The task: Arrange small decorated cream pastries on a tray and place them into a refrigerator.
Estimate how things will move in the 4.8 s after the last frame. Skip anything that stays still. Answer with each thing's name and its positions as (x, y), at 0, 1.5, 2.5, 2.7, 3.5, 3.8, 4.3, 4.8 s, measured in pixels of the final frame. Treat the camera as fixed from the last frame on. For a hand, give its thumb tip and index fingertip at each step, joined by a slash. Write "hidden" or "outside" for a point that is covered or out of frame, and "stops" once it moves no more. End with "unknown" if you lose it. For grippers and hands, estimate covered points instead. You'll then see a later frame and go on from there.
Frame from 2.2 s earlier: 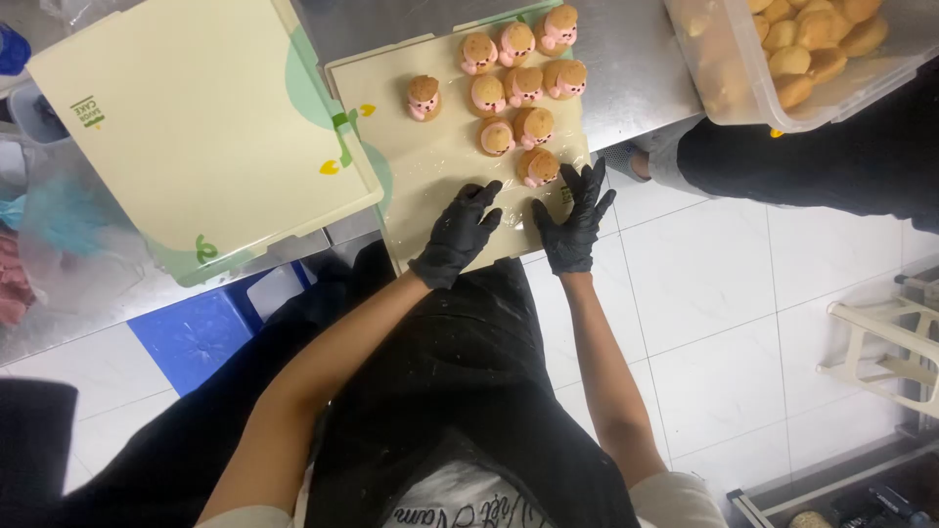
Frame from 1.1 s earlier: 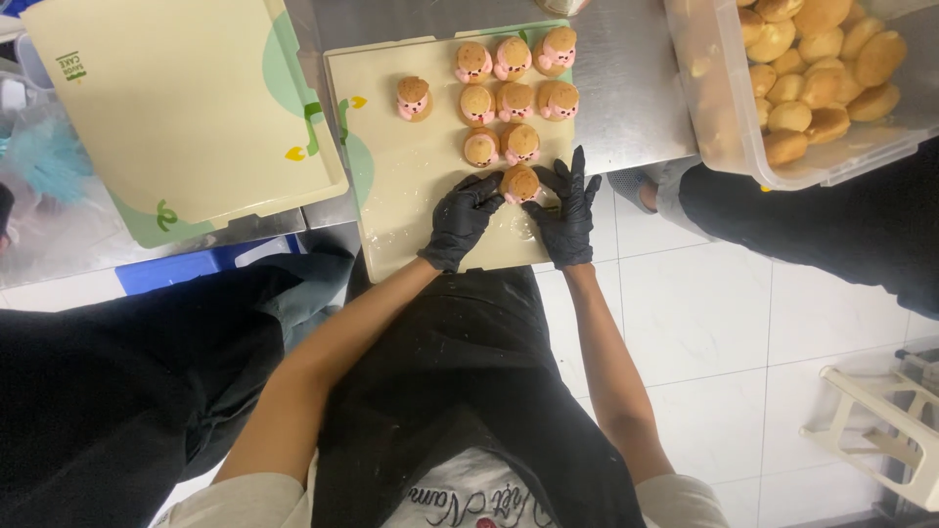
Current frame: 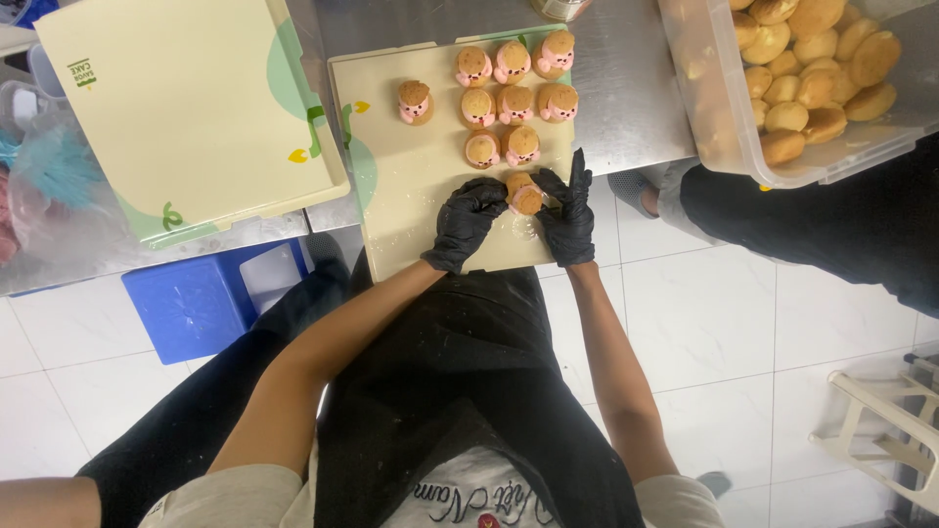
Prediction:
cream tray with green pattern: (194, 109) (194, 109) (194, 109) (272, 123) (364, 156) (346, 121) (352, 123) (298, 116)
pink-faced cream puff: (524, 194) (393, 118) (151, 68) (128, 67) (49, 83) (109, 104) (182, 20) (189, 14)
left hand: (502, 205)/(501, 195) (398, 168)/(366, 123) (208, 141)/(167, 77) (195, 141)/(148, 73) (150, 149)/(81, 87) (199, 169)/(147, 112) (247, 81)/(213, 42) (248, 77)/(217, 33)
right hand: (536, 209)/(538, 179) (428, 148)/(469, 36) (338, 187)/(361, 165) (309, 250)/(311, 242) (507, 167)/(497, 143) (415, 14)/(413, 9) outside (396, 201)/(440, 147)

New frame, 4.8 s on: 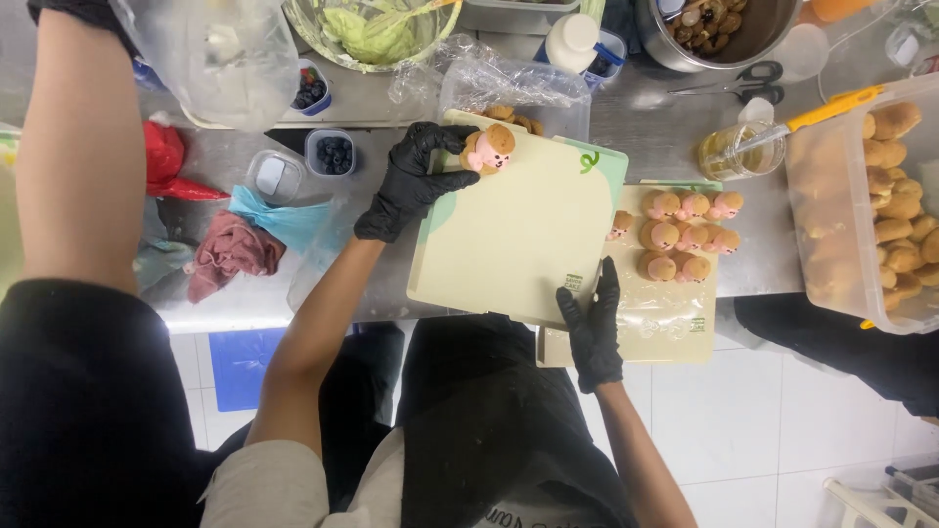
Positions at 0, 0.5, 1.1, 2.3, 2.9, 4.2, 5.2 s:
cream tray with green pattern: (519, 221) (509, 227) (519, 244) stops
pink-faced cream puff: (490, 148) (456, 156) (473, 180) stops
pink-faced cream puff: (619, 224) (619, 224) (619, 224) (663, 255) (653, 256) (635, 251) (629, 275)
left hand: (472, 181)/(464, 148) (442, 180)/(429, 147) (398, 182)/(365, 145) (590, 255)/(576, 209) (588, 257)/(578, 210) (587, 245)/(580, 196) (603, 278)/(586, 229)
right hand: (564, 294)/(606, 258) (558, 299)/(596, 255) (573, 299)/(611, 262) (618, 406)/(611, 391) (616, 390)/(612, 372) (618, 392)/(617, 368) (617, 413)/(615, 385)

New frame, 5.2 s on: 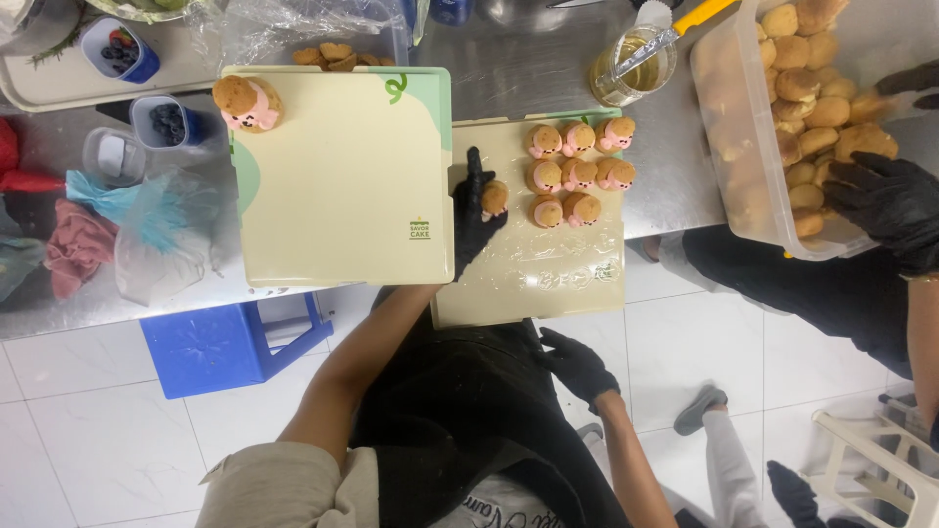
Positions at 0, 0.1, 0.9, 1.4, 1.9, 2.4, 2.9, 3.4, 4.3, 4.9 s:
pink-faced cream puff: (494, 199) (510, 227) (489, 279) (349, 159) (339, 90) (372, 92) stops
pink-faced cream puff: (582, 210) (582, 210) (582, 210) (582, 210) (582, 210) (582, 210) (582, 210) (582, 210) (630, 210) (626, 213)
left hand: (509, 211)/(482, 158) (521, 237)/(491, 173) (526, 285)/(452, 164) (426, 239)/(315, 169) (414, 224)/(342, 167) (411, 228)/(346, 172) (494, 325)/(494, 288) (550, 229)/(539, 188) (552, 223)/(543, 187) (551, 220)/(543, 187)
right hand: (540, 352)/(541, 324) (547, 341)/(549, 313) (541, 273)/(536, 223) (432, 168)/(421, 132) (411, 111)/(409, 69) (420, 123)/(436, 78) (615, 263)/(604, 240) (597, 224)/(621, 190) (590, 216)/(610, 197) (591, 220)/(609, 206)

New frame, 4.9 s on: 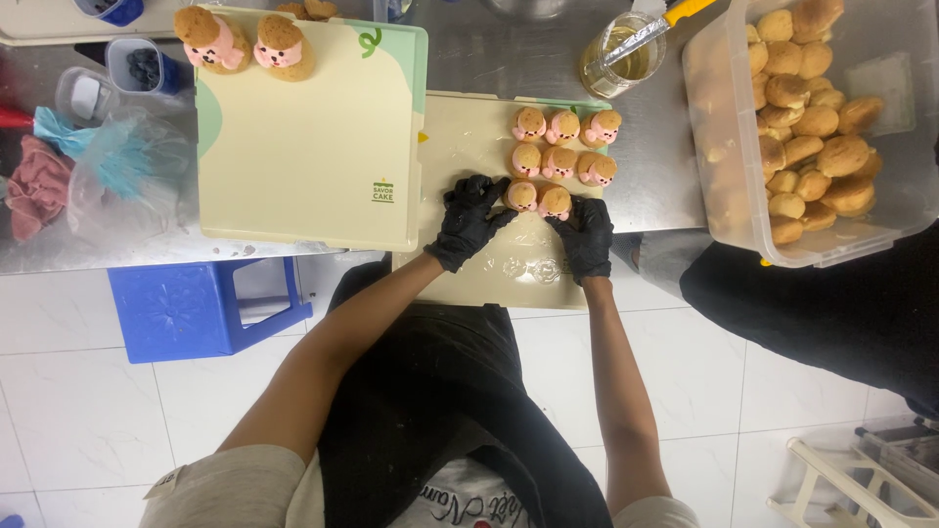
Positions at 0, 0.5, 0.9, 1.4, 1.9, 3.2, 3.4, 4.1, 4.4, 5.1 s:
pink-faced cream puff: (555, 202) (554, 205) (560, 205) (578, 211) (380, 65) (377, 69) (380, 68) (376, 70) (388, 61) (388, 61)
pink-faced cream puff: (521, 195) (521, 195) (521, 195) (521, 195) (521, 195) (521, 195) (521, 195) (521, 195) (533, 196) (551, 198)
left hand: (511, 214)/(504, 179) (512, 212)/(504, 177) (512, 212)/(505, 179) (511, 214)/(503, 180) (483, 226)/(489, 204) (390, 250)/(403, 268) (386, 247)/(406, 261) (393, 278)/(394, 244) (400, 266)/(406, 256) (538, 222)/(535, 181)
right hand: (550, 217)/(569, 204) (552, 217)/(571, 217) (561, 219)/(576, 214) (581, 229)/(587, 222) (420, 96)/(437, 88) (425, 113)/(444, 83) (436, 111)/(442, 77) (430, 100)/(432, 79) (533, 198)/(545, 171) (561, 221)/(571, 187)

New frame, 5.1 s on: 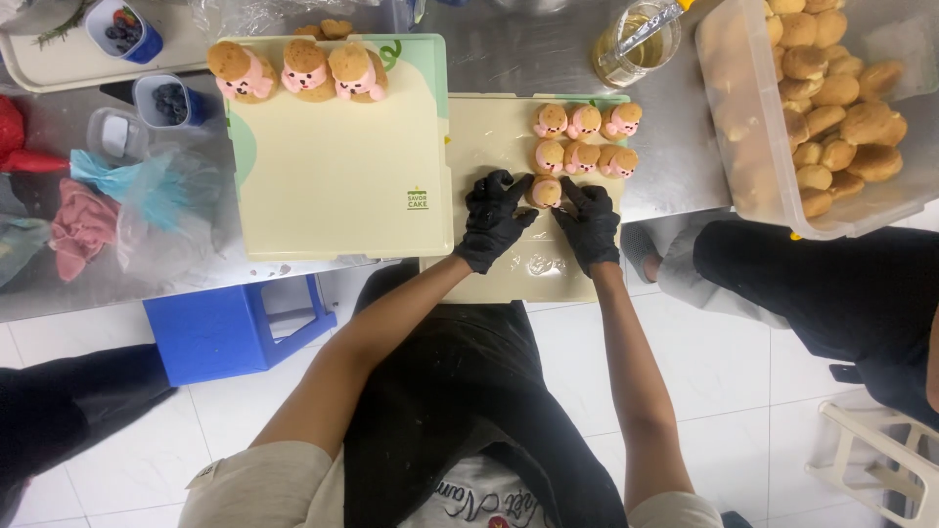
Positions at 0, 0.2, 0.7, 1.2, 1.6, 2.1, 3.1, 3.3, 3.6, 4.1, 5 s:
pink-faced cream puff: (544, 192) (549, 193) (553, 201) (552, 200) (554, 222) (576, 222) (441, 66) (439, 66) (432, 59) stops
left hand: (534, 217)/(528, 176) (536, 211)/(530, 177) (539, 211)/(536, 186) (539, 212)/(533, 189) (535, 232)/(536, 210) (531, 250)/(539, 213) (473, 255)/(472, 235) (473, 255)/(475, 235) (470, 253)/(473, 233) (452, 261)/(474, 233) (484, 277)/(496, 231)
right hand: (556, 215)/(564, 180) (557, 214)/(564, 183) (558, 216)/(564, 201) (561, 215)/(570, 208) (561, 239)/(576, 207) (578, 247)/(577, 230) (478, 89)/(471, 50) (471, 91)/(464, 35) (493, 99)/(488, 45) (479, 125)/(466, 66) (547, 265)/(545, 243)

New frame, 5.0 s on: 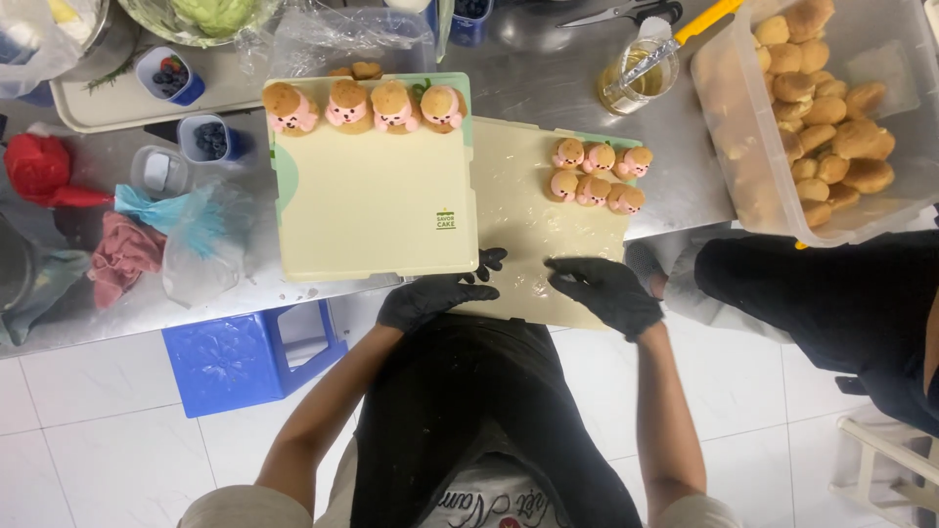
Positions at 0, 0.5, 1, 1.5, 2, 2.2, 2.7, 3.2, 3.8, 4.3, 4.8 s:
cream tray with greasy smears: (536, 223) (536, 223) (539, 211) (545, 211) (545, 211) (545, 212) (543, 215) (557, 214) (554, 216) (530, 222) (530, 222)
pink-faced cream puff: (625, 198) (609, 195) (608, 196) (610, 199) (610, 202) (611, 203) (617, 210) (626, 216) (651, 232) (589, 222) (362, 155)
left hand: (495, 297)/(504, 253) (536, 258)/(537, 235) (472, 231)/(456, 206) (469, 226)/(448, 222) (472, 229)/(452, 224) (471, 230)/(450, 225) (468, 231)/(451, 227) (478, 228)/(461, 222) (479, 225)/(459, 221) (485, 282)/(465, 268) (335, 263)/(324, 241)
right hand: (556, 283)/(552, 262) (612, 223)/(628, 184) (610, 215)/(618, 182) (611, 216)/(616, 190) (611, 219)/(618, 199) (615, 220)/(622, 206) (617, 228)/(616, 193) (619, 234)/(627, 208) (639, 247)/(651, 232) (586, 246)/(590, 205) (378, 176)/(364, 139)

